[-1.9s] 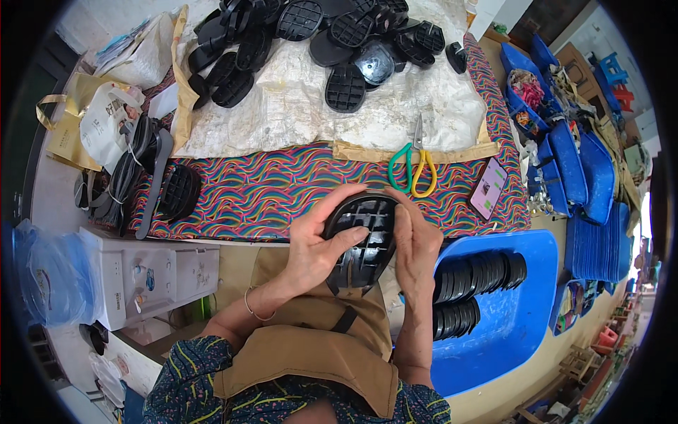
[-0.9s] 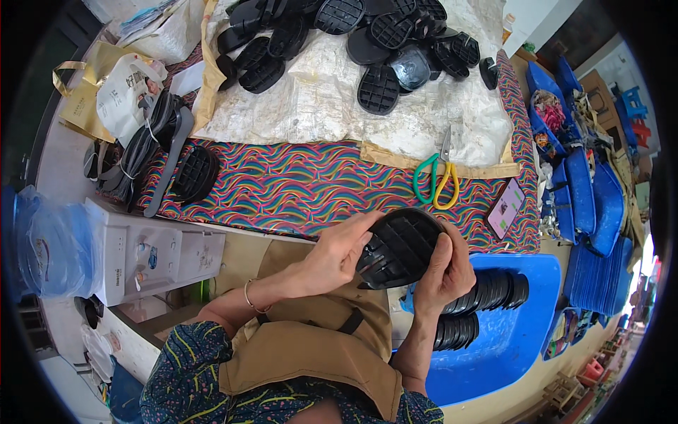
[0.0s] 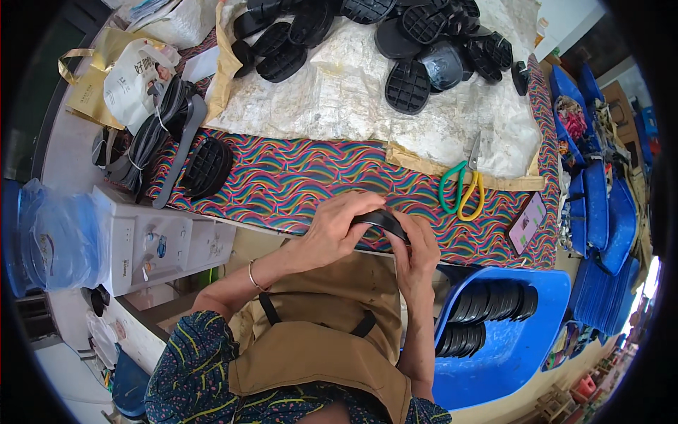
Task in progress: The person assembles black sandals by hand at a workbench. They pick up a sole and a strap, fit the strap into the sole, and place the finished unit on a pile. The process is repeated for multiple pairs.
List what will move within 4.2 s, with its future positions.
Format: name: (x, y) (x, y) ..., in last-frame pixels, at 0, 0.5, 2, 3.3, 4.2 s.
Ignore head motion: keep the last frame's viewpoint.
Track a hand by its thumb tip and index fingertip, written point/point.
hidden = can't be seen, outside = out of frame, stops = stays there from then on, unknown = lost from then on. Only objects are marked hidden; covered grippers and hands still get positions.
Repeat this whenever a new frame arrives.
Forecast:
black plastic heel block with wrapped edge: (381, 224) (375, 222) (413, 219) (398, 219) (392, 216)
left hand: (367, 222)/(381, 202) (371, 226)/(384, 207) (379, 203)/(368, 181) (382, 222)/(400, 219) (395, 223)/(403, 207)
right hand: (391, 234)/(398, 213) (387, 229)/(392, 212) (435, 212)/(437, 201) (405, 210)/(408, 211) (401, 223)/(410, 231)

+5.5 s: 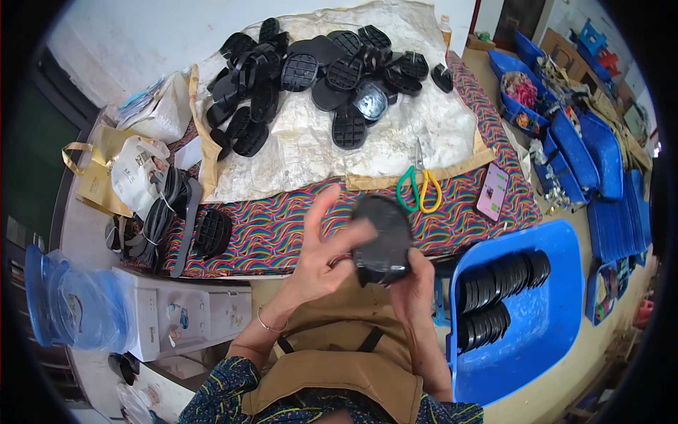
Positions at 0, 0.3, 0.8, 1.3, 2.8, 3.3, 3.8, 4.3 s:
black plastic heel block with wrapped edge: (381, 240) (399, 233) (390, 244) (392, 259) (371, 278) (356, 270) (357, 266) (374, 255)
left hand: (355, 250)/(361, 225) (353, 226)/(377, 217) (355, 220)/(378, 230) (362, 233)/(380, 227) (367, 252)/(379, 251) (342, 245)/(376, 226) (335, 216)/(377, 218) (358, 249)/(373, 215)
right hand: (419, 250)/(398, 240) (434, 255)/(417, 237) (423, 271)/(410, 250) (435, 264)/(417, 254) (402, 252)/(396, 266) (393, 258)/(379, 270) (387, 247)/(371, 250) (413, 243)/(394, 246)

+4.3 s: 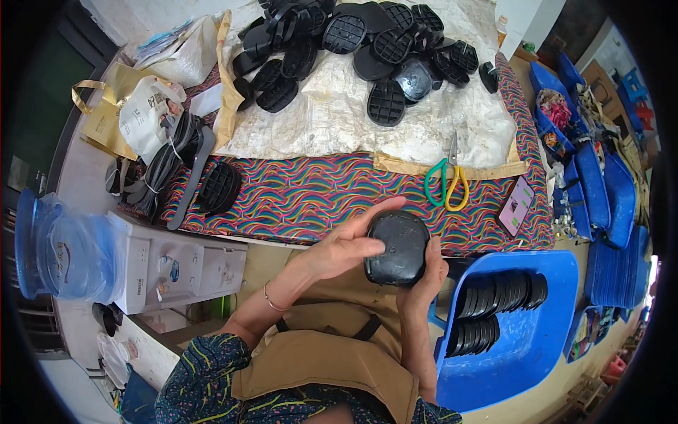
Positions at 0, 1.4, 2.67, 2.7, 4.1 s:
black plastic heel block with wrapped edge: (396, 248) (375, 211) (216, 184) stops
small bunch of grey-backed straps: (194, 179) (194, 179) (194, 179) (194, 179) (260, 224)
left hand: (383, 240)/(403, 204) (349, 181)/(369, 166) (232, 166)/(210, 142) (221, 161)/(202, 140) (249, 209)/(261, 201)
right hand: (435, 242)/(414, 240) (361, 241)/(389, 208) (377, 227)/(376, 223) (377, 227)/(375, 223) (264, 249)/(263, 226)

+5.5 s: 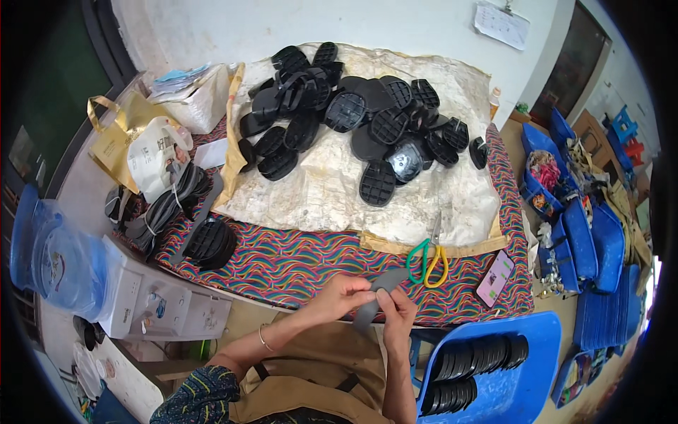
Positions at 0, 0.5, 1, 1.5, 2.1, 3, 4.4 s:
black plastic heel block with grid ribs: (377, 183) (377, 184) (370, 186) (363, 170) (355, 118) (339, 276) (357, 292)
black strap with grey backing: (381, 288) (375, 289) (362, 287) (362, 283) (371, 303) (420, 277) (393, 292)
left hand: (371, 296)/(370, 301) (378, 208)/(382, 182) (367, 197)/(371, 178) (364, 179)/(368, 165) (345, 130)/(347, 129) (353, 308)/(353, 296) (363, 287)/(367, 276)
right hand: (380, 294)/(379, 297) (382, 246)/(382, 247) (370, 244)/(374, 241) (368, 241)/(373, 239) (368, 249)/(371, 250) (426, 275)/(421, 277) (391, 291)/(391, 279)

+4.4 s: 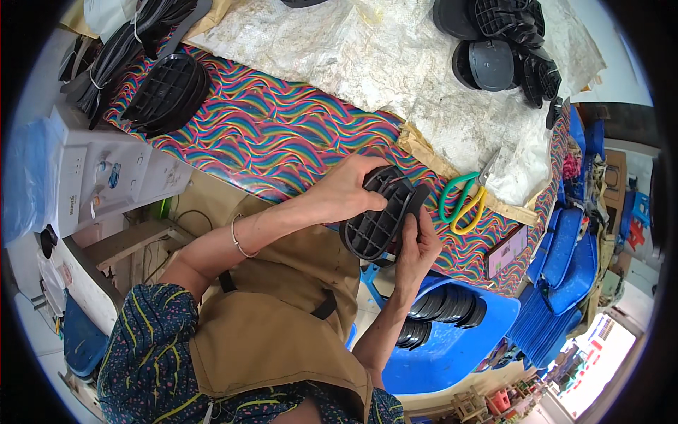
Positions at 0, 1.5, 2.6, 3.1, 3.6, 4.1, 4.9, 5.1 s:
black plastic heel block with grid ribs: (376, 214) (383, 244) (349, 217) (350, 216) (358, 230) (357, 226) (371, 223) (380, 232)
black strap with grey backing: (411, 217) (411, 264) (364, 229) (366, 225) (374, 254) (366, 255) (372, 240) (378, 235)
left hand: (383, 206)/(392, 189) (391, 229)/(408, 206) (350, 229)/(350, 199) (358, 213)/(369, 184) (355, 245)/(373, 218) (348, 245)/(358, 216) (364, 233)/(381, 191) (362, 241)/(393, 214)
right hand: (410, 217)/(415, 199) (391, 286)/(386, 270) (379, 246)/(391, 224) (380, 244)/(394, 221) (393, 261)/(392, 242) (381, 272)/(389, 270) (380, 243)/(377, 241) (384, 239)/(379, 238)

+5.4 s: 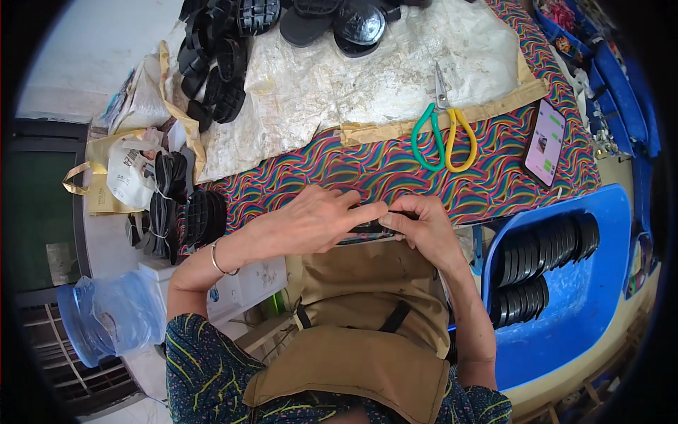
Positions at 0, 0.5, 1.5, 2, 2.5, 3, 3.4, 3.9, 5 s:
black plastic heel block with grid ribs: (366, 227) (349, 240) (306, 287) (324, 266) (341, 250) (332, 260) (334, 262) (343, 258) (361, 251)
black strap with grey backing: (375, 226) (370, 238) (345, 257) (357, 233) (370, 229) (362, 238) (366, 237) (367, 239) (374, 195)
left hand: (339, 234)/(378, 208) (331, 247)/(371, 220) (304, 275)/(287, 230) (314, 240)/(303, 190) (336, 220)/(333, 178) (322, 236)/(317, 185) (325, 230)/(321, 182) (337, 231)/(341, 184) (350, 227)/(332, 184)
right hand: (384, 219)/(385, 224) (373, 225)/(385, 231) (403, 300)/(406, 286) (383, 290)/(390, 278) (379, 284)/(392, 273) (378, 309)/(404, 283) (392, 304)/(409, 289) (374, 308)/(398, 291) (408, 279)/(399, 238)

